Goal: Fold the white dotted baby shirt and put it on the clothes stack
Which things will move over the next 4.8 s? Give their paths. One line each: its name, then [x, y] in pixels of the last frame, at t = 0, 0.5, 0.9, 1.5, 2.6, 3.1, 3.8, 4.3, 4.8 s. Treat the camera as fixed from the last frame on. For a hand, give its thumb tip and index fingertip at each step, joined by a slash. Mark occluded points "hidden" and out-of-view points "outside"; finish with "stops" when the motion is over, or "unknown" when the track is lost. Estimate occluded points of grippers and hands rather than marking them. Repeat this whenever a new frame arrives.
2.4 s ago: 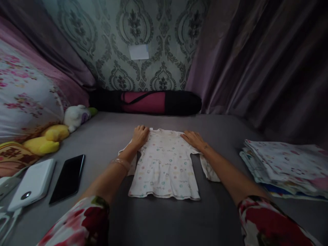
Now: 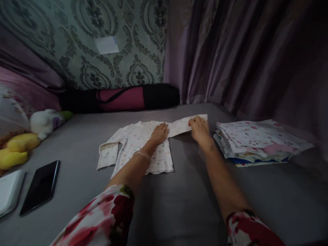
right hand: [194, 129]/[189, 126] [200, 131]/[200, 131] [202, 130]/[199, 128] [171, 129]/[171, 125] [195, 132]/[198, 129] [151, 129]/[150, 124] [123, 134]/[125, 128] stops

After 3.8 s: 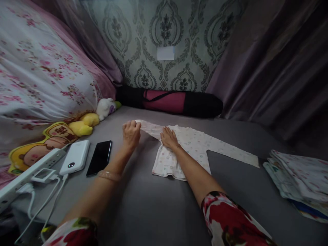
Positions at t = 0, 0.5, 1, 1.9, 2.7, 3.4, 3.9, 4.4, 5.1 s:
left hand: [138, 131]/[141, 129] [130, 131]/[125, 132] [127, 130]/[127, 128] [146, 133]/[144, 129] [143, 134]/[139, 130] [158, 162]/[153, 166] [155, 161]/[155, 157] [158, 155]/[154, 155] [162, 143]/[159, 139]
right hand: [162, 134]/[163, 128] [161, 134]/[162, 129] [160, 134]/[162, 129] [161, 134]/[162, 128] [204, 147]/[204, 140] [207, 175]/[207, 175] [211, 177]/[205, 168] [209, 168]/[210, 172] [206, 153]/[206, 154]

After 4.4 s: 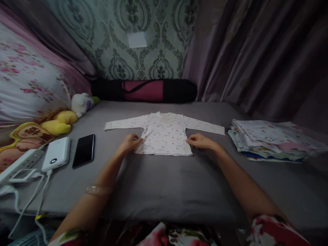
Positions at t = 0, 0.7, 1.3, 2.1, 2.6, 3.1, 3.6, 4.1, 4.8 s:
left hand: [142, 139]/[139, 139] [146, 128]/[143, 126] [156, 131]/[153, 125] [162, 145]/[162, 137] [162, 146]/[162, 137] [162, 146]/[162, 137] [163, 145]/[162, 137] [176, 127]/[178, 126] [189, 128]/[187, 119]
right hand: [187, 141]/[188, 145] [184, 130]/[185, 131] [172, 133]/[174, 125] [166, 146]/[164, 137] [211, 125]/[209, 123] unknown

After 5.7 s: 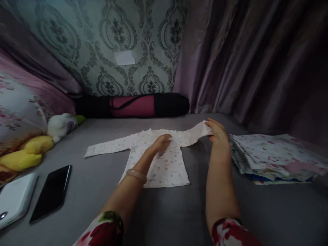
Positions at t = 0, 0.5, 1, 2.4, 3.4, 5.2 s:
left hand: [170, 141]/[172, 137] [185, 146]/[182, 136] [169, 136]/[167, 133] [141, 139]/[141, 132] [144, 144]/[147, 141] [92, 137]/[94, 134]
right hand: [204, 123]/[206, 119] [213, 129]/[214, 124] [197, 125]/[199, 121] [168, 138]/[170, 133] [165, 139]/[170, 133] [132, 144]/[135, 140]

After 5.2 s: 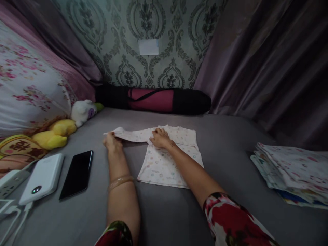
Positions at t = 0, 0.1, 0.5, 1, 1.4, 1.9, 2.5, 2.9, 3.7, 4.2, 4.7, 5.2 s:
left hand: [114, 127]/[115, 124] [113, 126]/[116, 121] [130, 115]/[133, 109] [171, 121]/[171, 123] [155, 122]/[156, 122] [157, 138]/[160, 130] [169, 138]/[171, 131] [167, 136]/[163, 130] [163, 138]/[160, 131] [147, 162]/[144, 150] [143, 177]/[144, 159] [140, 179]/[146, 172]
right hand: [150, 138]/[152, 134] [148, 140]/[151, 133] [145, 143]/[151, 129] [182, 128]/[173, 131] [182, 133]/[181, 132] [191, 135]/[188, 127] [172, 141]/[170, 132] [177, 139]/[178, 132] [187, 139]/[189, 132] [199, 172]/[199, 156] [208, 191]/[200, 177] [207, 186]/[202, 181]

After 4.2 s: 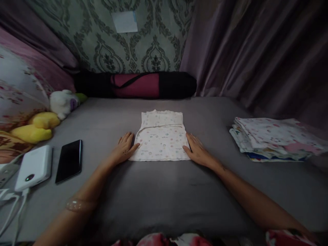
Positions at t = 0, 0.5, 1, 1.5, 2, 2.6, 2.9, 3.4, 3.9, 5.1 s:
white dotted baby shirt: [161, 136] [161, 137] [162, 137] [162, 137] [163, 146] [164, 144] [163, 137] [164, 132] stops
left hand: [138, 144]/[134, 135] [133, 156]/[134, 142] [131, 158]/[136, 152] [133, 155]/[143, 151] [128, 169]/[140, 163] [135, 151]/[137, 152] [138, 133]/[140, 136] [141, 124]/[143, 124] [140, 125]/[139, 126] [157, 130]/[151, 124]
right hand: [184, 147]/[185, 134] [191, 160]/[185, 150] [191, 157]/[186, 153] [191, 153]/[181, 149] [201, 163]/[187, 160] [196, 151]/[189, 149] [188, 131]/[185, 132] [186, 121]/[185, 121] [185, 123]/[187, 125] [164, 131]/[165, 123]

